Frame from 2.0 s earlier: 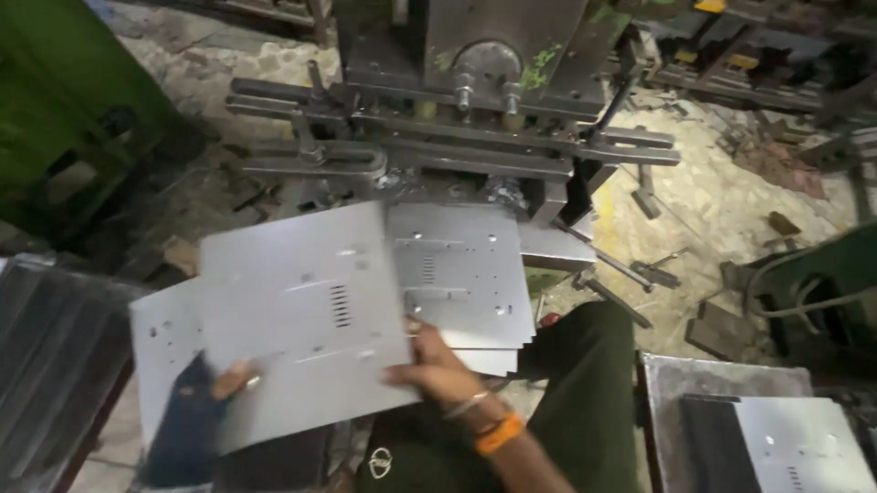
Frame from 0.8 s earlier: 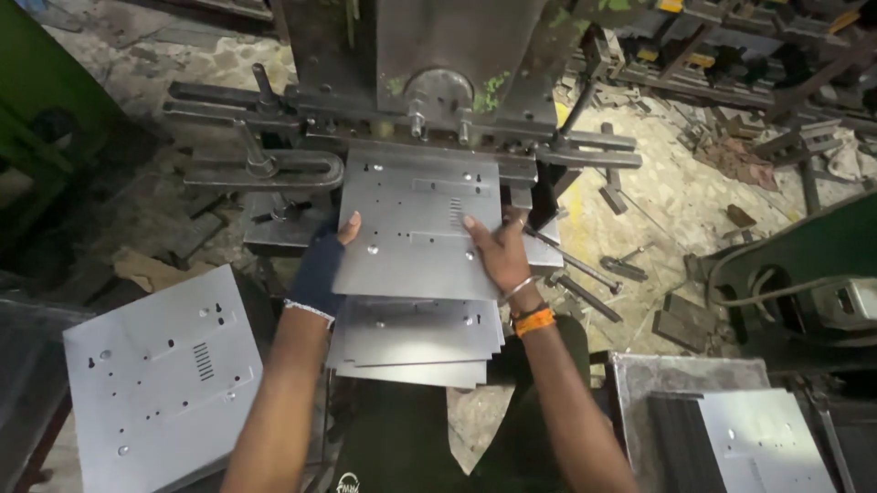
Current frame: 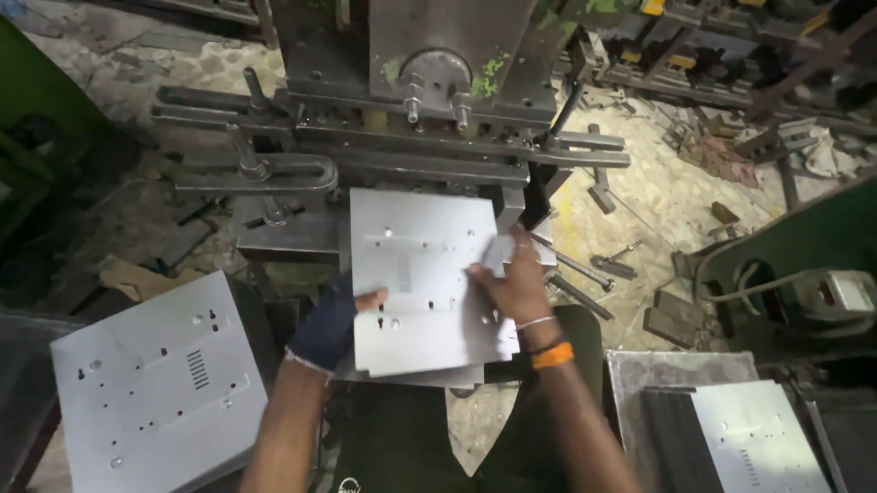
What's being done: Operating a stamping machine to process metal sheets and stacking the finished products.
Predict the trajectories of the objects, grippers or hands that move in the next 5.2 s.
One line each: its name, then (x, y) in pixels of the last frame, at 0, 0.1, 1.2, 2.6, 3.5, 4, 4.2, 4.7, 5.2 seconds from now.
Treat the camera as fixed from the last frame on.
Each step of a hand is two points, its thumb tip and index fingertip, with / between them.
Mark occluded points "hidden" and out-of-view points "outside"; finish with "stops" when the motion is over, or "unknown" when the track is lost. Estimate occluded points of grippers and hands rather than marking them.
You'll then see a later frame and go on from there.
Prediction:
perforated metal sheet: (429, 282) (428, 263) (425, 217) (416, 325) stops
perforated metal sheet: (159, 388) (159, 388) (159, 388) (208, 395) (402, 328) (407, 332) (413, 326) (430, 225) (415, 221)
left hand: (386, 295)/(392, 280) (381, 272)/(388, 265) (363, 195)/(369, 204) (184, 393)/(173, 376) (353, 327)/(344, 311) (352, 327)/(349, 316) (360, 338)/(353, 309) (380, 228)/(374, 214) (359, 210)/(349, 198)
right hand: (466, 272)/(487, 240) (490, 257)/(509, 230) (494, 214)/(505, 223) (309, 423)/(306, 371) (467, 350)/(463, 336) (476, 350)/(469, 344) (492, 332)/(477, 335) (498, 224)/(494, 218) (482, 218)/(485, 228)

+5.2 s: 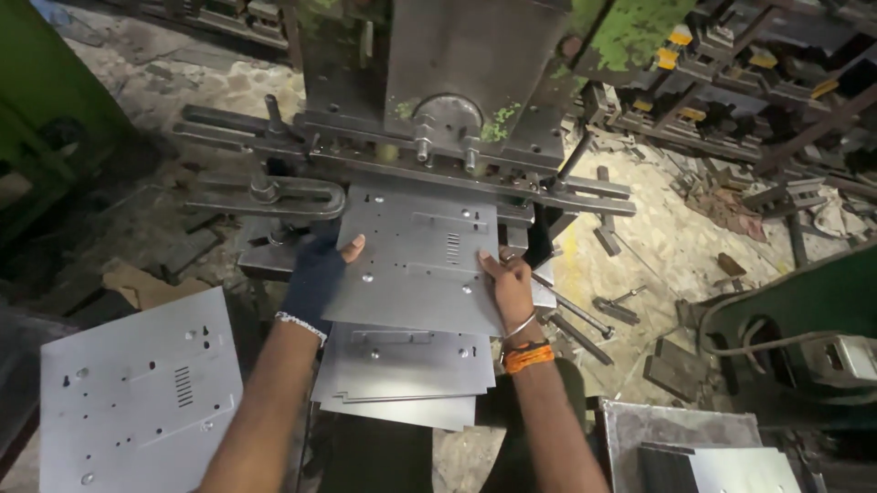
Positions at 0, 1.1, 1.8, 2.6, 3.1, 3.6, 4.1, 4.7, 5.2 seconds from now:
perforated metal sheet: (418, 255) (409, 350) (426, 258) (419, 249) (417, 368) stops
perforated metal sheet: (143, 400) (143, 400) (143, 400) (143, 400) (143, 400) (150, 407) (159, 409) (428, 280) (426, 258)
left hand: (364, 241)/(355, 227) (377, 325)/(380, 304) (369, 219)/(375, 229) (367, 212)/(363, 216) (139, 389)/(112, 380) (82, 438)/(80, 478) (160, 391)/(163, 403) (379, 283)/(370, 273) (371, 241)/(356, 247)
right hand: (483, 256)/(486, 265) (404, 318)/(402, 244) (486, 257)/(487, 260) (478, 249)/(478, 247) (345, 347)/(339, 321) (204, 428)/(221, 395) (243, 435)/(244, 392) (493, 308)/(487, 314) (488, 269)/(488, 283)

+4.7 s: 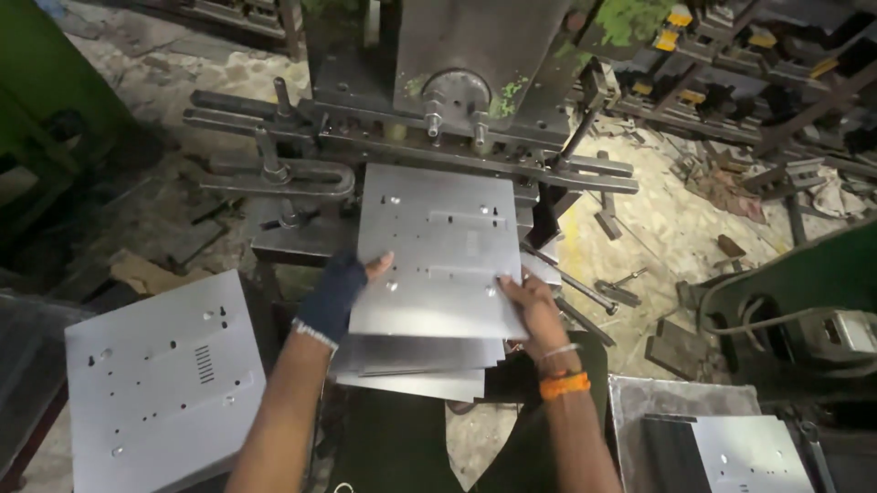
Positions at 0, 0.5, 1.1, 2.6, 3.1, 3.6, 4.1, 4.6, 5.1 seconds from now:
perforated metal sheet: (438, 252) (436, 230) (439, 253) (439, 234) (440, 228) (444, 251) (426, 323) stops
perforated metal sheet: (167, 381) (167, 381) (167, 381) (167, 381) (167, 381) (167, 381) (167, 381) (170, 389) (309, 334)
left hand: (390, 257)/(379, 249) (380, 217)/(364, 225) (358, 238)/(387, 243) (381, 200)/(360, 188) (378, 191)/(360, 187) (378, 219)/(361, 205) (166, 355)/(126, 355) (109, 395)/(91, 418) (244, 361)/(236, 322)
right hand: (502, 279)/(496, 286) (495, 244)/(496, 257) (474, 261)/(495, 260) (491, 219)/(499, 232) (488, 211)/(492, 224) (489, 229)/(495, 234) (279, 373)/(297, 330) (210, 410)/(252, 368) (396, 340)/(398, 331)

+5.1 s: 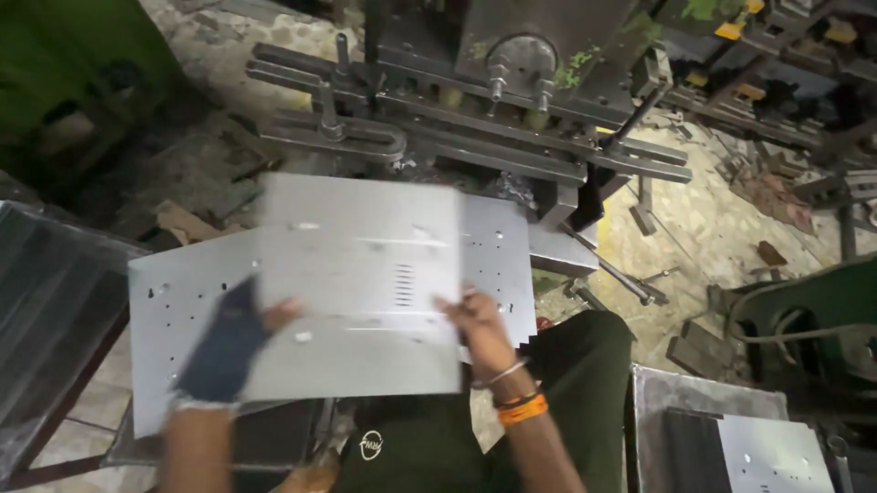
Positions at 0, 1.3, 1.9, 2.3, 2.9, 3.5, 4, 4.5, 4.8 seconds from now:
perforated metal sheet: (356, 288) (476, 207) (473, 206) (455, 294) (498, 240) (474, 212) (476, 216) (470, 278) (470, 278)
perforated metal sheet: (189, 322) (189, 322) (189, 322) (189, 322) (189, 322) (189, 322) (189, 322) (189, 322) (211, 331)
left hand: (298, 304)/(287, 268) (427, 179)/(417, 172) (418, 182)/(417, 198) (363, 217)/(424, 225) (456, 244)/(457, 238) (413, 180)/(409, 187) (413, 188)/(410, 197) (291, 267)/(283, 244) (191, 348)/(142, 364)
right hand: (438, 304)/(439, 296) (533, 201)/(536, 208) (521, 199)/(544, 197) (452, 244)/(443, 194) (569, 246)/(578, 233) (538, 216)/(537, 206) (539, 221)/(547, 209) (444, 285)/(436, 273) (270, 378)/(286, 328)

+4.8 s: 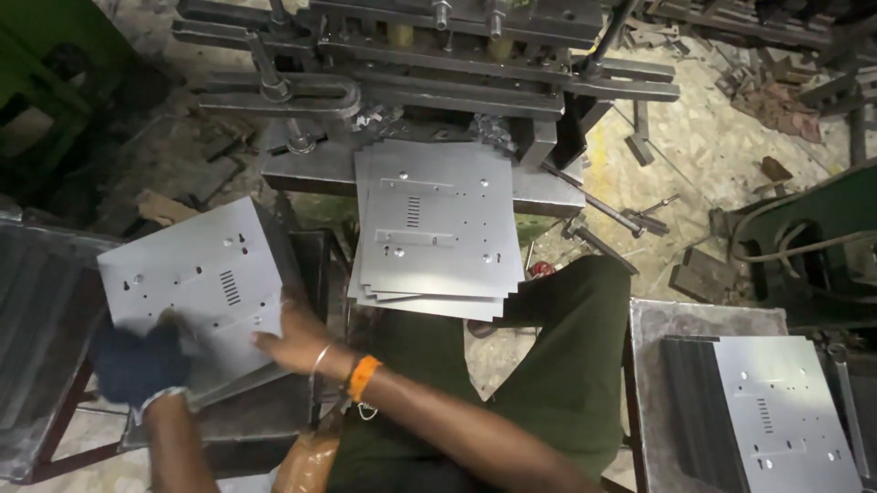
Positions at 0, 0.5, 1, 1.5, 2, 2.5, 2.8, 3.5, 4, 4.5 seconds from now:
perforated metal sheet: (199, 301) (206, 301) (195, 279) (398, 257) (463, 156) (442, 147) (439, 149) (437, 235) (457, 209) (450, 155)
left hand: (174, 318)/(129, 337) (145, 307)/(139, 339) (138, 289)/(138, 310) (321, 250)/(343, 250) (420, 142)/(388, 138) (389, 118)/(369, 109) (386, 120)/(370, 118) (318, 177)/(386, 178) (410, 208)/(420, 194) (397, 125)/(397, 135)
right hand: (251, 338)/(263, 289) (248, 334)/(274, 295) (265, 315)/(265, 267) (468, 254)/(468, 253) (533, 166)/(527, 164) (510, 148)/(515, 151) (507, 149)/(515, 150) (436, 192)/(422, 134) (487, 195)/(522, 155) (520, 147)/(518, 151)

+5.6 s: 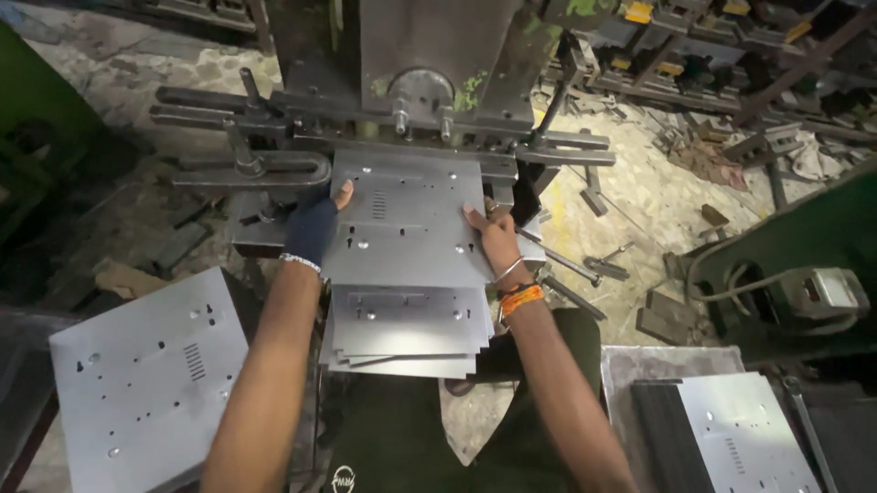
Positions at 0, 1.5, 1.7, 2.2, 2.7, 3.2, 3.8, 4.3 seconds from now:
perforated metal sheet: (408, 219) (413, 318) stops
perforated metal sheet: (151, 381) (274, 361) (381, 301) (410, 228) (411, 222) (415, 244) (422, 291) (416, 229)
left hand: (353, 186)/(329, 180) (212, 388)/(198, 348) (335, 318)/(343, 305) (360, 211)/(331, 192) (356, 205)/(335, 202) (306, 222)/(366, 223) (377, 310)/(383, 288) (353, 214)/(349, 227)
right hand: (469, 207)/(470, 201) (373, 380)/(368, 340) (453, 292)/(453, 286) (473, 221)/(491, 241) (468, 213)/(467, 218) (459, 229)/(481, 208) (429, 284)/(445, 228) (475, 216)/(476, 214)

